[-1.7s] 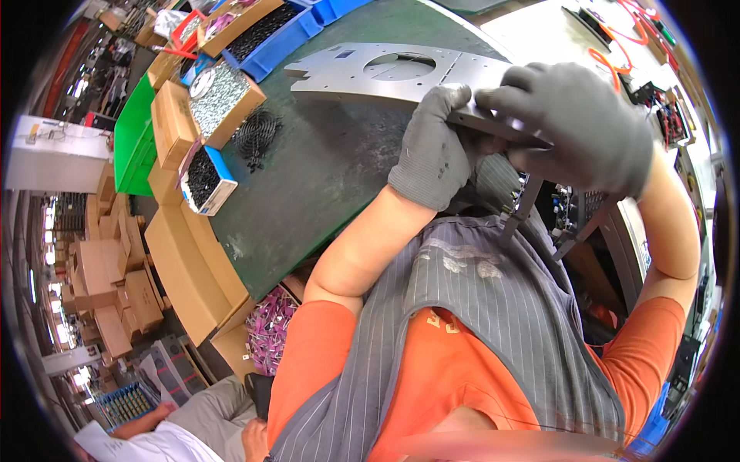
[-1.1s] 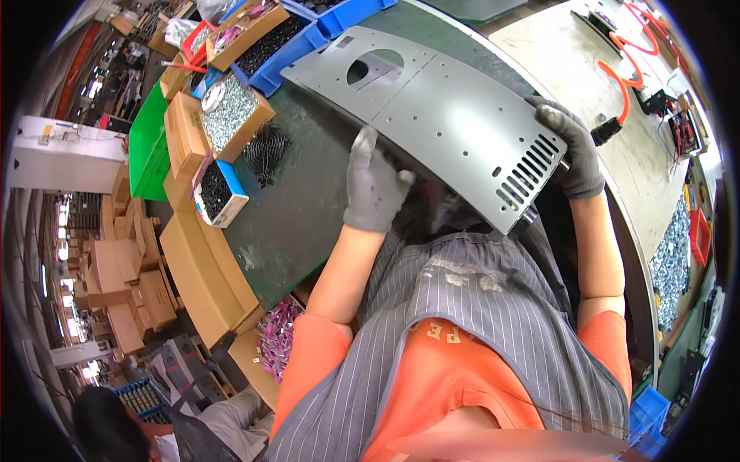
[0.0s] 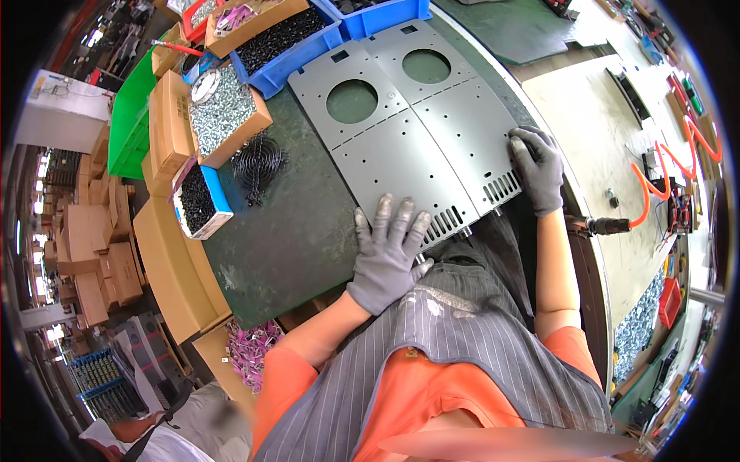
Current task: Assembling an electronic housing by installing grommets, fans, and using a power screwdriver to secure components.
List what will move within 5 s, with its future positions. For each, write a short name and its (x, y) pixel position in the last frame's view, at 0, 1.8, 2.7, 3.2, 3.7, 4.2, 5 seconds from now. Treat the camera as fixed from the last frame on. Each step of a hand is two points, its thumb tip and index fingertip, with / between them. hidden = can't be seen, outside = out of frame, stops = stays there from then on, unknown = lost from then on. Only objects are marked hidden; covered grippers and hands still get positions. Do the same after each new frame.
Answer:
black rubber grommet: (613, 201) (613, 201) (613, 201) (613, 201) hidden hidden (485, 148)
black rubber grommet: hidden hidden (427, 155) (443, 144) stops
left hand: (433, 265)/(425, 215) (428, 214)/(420, 171) (413, 193)/(387, 128) (424, 169)/(423, 133) (423, 141)/(424, 123) (430, 136)/(429, 117) (225, 110)/(214, 100)
right hand: (519, 142)/(518, 134) outside (432, 183)/(418, 127) (479, 192)/(495, 137) (613, 197)/(620, 187) (657, 226)/(661, 214) (486, 128)/(493, 104)

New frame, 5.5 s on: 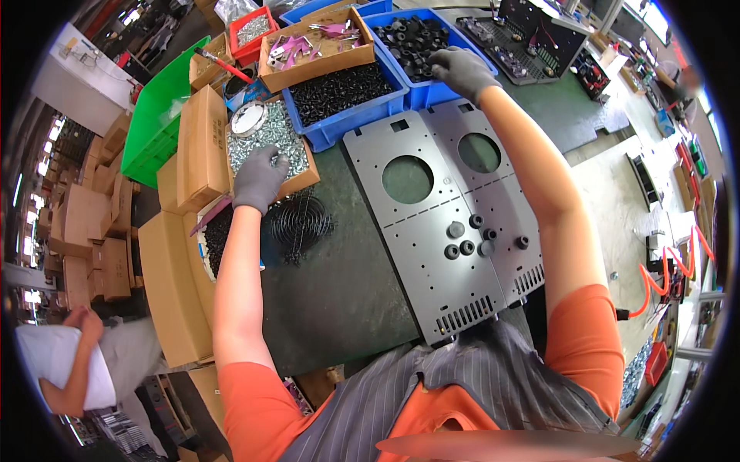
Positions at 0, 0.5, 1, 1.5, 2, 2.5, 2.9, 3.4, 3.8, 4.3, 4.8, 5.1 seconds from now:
pneumatic screwdriver: (620, 314) (620, 314) (620, 314) (620, 314) (581, 311) (639, 331) (602, 291) (591, 304) (590, 267) (583, 253) (475, 154) (419, 158)
black rubber grommet: (456, 230) (456, 230) (456, 230) (456, 230) (456, 230) (456, 230) (456, 230) (456, 230) (456, 230) (441, 205) (398, 229) (396, 231)
handful of silver screws: hidden hidden hidden (248, 136) (296, 161) (423, 282) (457, 304) (459, 307) hidden hidden hidden hidden
left hand: (283, 157)/(277, 151) (286, 156)/(280, 152) (256, 139)/(262, 129) (247, 124)/(254, 117) (293, 144)/(305, 127) (420, 261)/(439, 255) (459, 286)/(475, 280) (460, 292)/(481, 287) (460, 246)/(461, 236) (446, 206)/(440, 188) (402, 233)/(394, 213) (409, 234)/(400, 220)
right hand: (436, 65)/(434, 58) (445, 56)/(434, 54) (516, 211)/(509, 211) (551, 348)/(547, 344) (564, 313)/(575, 294) (645, 338)/(665, 288) (604, 315)/(628, 273) (587, 325)/(621, 282) (607, 262)/(610, 223) (589, 249)/(591, 204) (455, 166)/(451, 133) (395, 176)/(389, 148)

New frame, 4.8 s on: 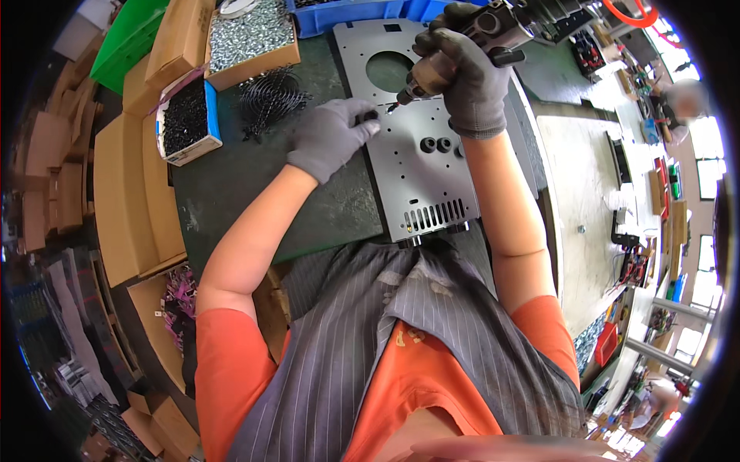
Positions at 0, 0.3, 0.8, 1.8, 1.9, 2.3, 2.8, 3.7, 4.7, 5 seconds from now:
pneumatic screwdriver: (468, 44) (413, 35) (376, 39) (576, 121) (585, 130) (601, 172) (614, 191) (611, 170) (560, 107) (521, 59)
black rubber grommet: (457, 123) (457, 123) (457, 123) (457, 123) (457, 123) (457, 123) (457, 123) (457, 123) (436, 106) (437, 105)
handful of silver screws: hidden hidden hidden (359, 167) (373, 170) (399, 182) (404, 187) hidden hidden hidden
left hand: (374, 125)/(368, 105) (380, 125)/(373, 113) (378, 123)/(367, 114) (370, 134)/(383, 130) (379, 140)/(394, 140) (404, 151)/(431, 159) (406, 155)/(429, 170) (404, 154)/(401, 143) (438, 106)/(435, 88) (432, 109)/(430, 97)
right hand: (451, 39)/(451, 15) (386, 41)/(386, 17) (348, 54)/(353, 29) (521, 130)/(509, 85) (526, 137)/(518, 91) (530, 164)/(537, 117) (542, 182)/(542, 132) (586, 165)/(574, 123) (550, 100)/(540, 76) (508, 54)/(505, 42)

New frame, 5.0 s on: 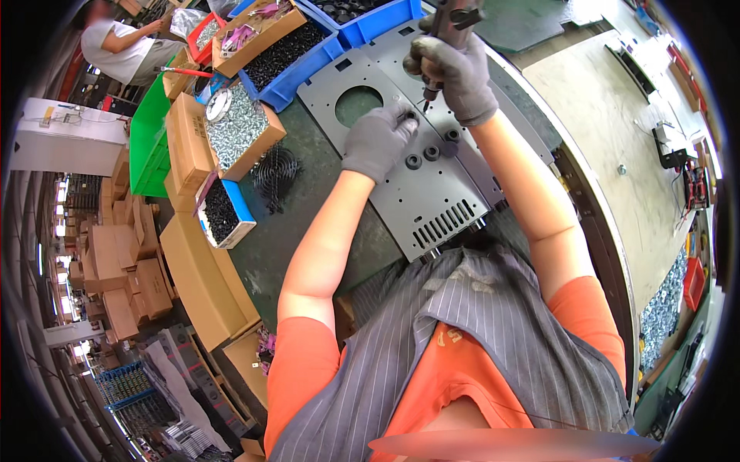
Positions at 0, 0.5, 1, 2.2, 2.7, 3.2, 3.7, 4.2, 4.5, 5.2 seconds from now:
pneumatic screwdriver: (445, 35) (407, 45) (389, 46) (494, 91) (491, 107) (547, 144) (570, 153) (579, 117) (562, 81) (436, 29)
black rubber grommet: (461, 116) (461, 116) (461, 116) (461, 116) (461, 116) (461, 116) (461, 116) (461, 116) (456, 113) (427, 108)
handful of silver screws: hidden hidden hidden (368, 181) (373, 187) (406, 202) (424, 199) hidden hidden hidden
left hand: (413, 122)/(408, 110) (420, 127)/(407, 118) (418, 122)/(402, 118) (365, 158)/(374, 143) (368, 166)/(382, 153) (401, 182)/(423, 169) (419, 179)/(440, 168) (451, 139)/(447, 125) (456, 121)/(451, 112) (435, 112)/(424, 105)
right hand: (426, 42)/(424, 28) (385, 74)/(387, 57) (378, 80)/(372, 61) (466, 125)/(452, 77) (460, 140)/(445, 84) (522, 169)/(509, 95) (560, 167)/(550, 99) (592, 112)/(569, 80) (564, 75)/(549, 49) (416, 46)/(418, 32)

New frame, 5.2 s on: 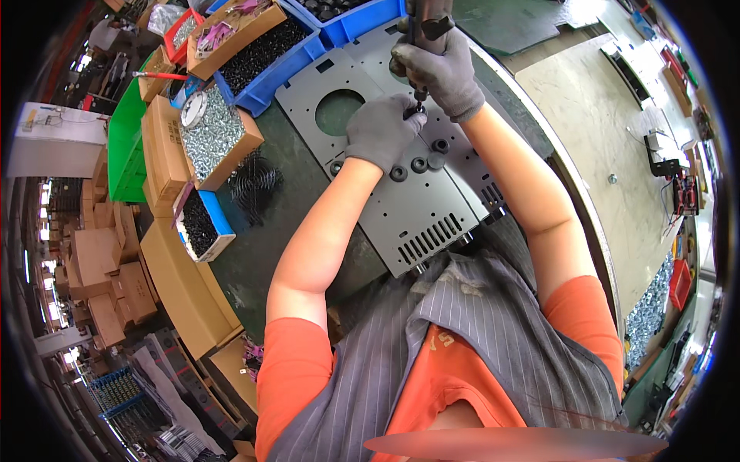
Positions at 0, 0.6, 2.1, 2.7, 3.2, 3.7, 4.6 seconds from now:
pneumatic screwdriver: (430, 29) (408, 34) (614, 136) (542, 38) (570, 59) (612, 123) (590, 117)
black rubber grommet: (479, 149) (479, 149) (479, 149) (462, 87) (468, 81) stops
black rubber grommet: (439, 147) (439, 147) (439, 147) (439, 147) (439, 147) (445, 147) (530, 166)
left hand: (423, 116)/(411, 107) (347, 111)/(363, 106) (474, 155)/(461, 133) (466, 90)/(461, 79) (457, 86)/(445, 74) (449, 149)/(427, 140) (534, 172)/(524, 160)
right hand: (407, 47)/(409, 31) (392, 53)/(392, 33) (623, 138)/(607, 92) (530, 33)/(528, 18) (598, 59)/(583, 25) (628, 131)/(620, 86) (565, 129)/(564, 102)

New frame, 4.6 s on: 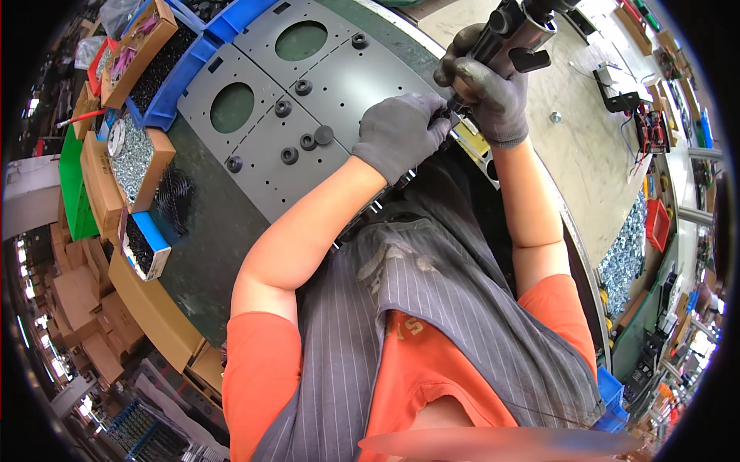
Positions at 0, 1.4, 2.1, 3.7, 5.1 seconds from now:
pneumatic screwdriver: (499, 46) outside outside outside (449, 144)
black rubber grommet: (360, 42) (365, 43) (361, 46) (341, 51) (341, 51)
handful of silver screws: hidden hidden hidden (279, 166) (329, 201)
left hand: (450, 123)/(439, 112) (369, 47)/(364, 42) (370, 50)/(367, 44) (267, 149)/(285, 131) (317, 176)/(353, 163)
right hand: (467, 66)/(464, 36) outside outside outside (483, 162)/(425, 63)

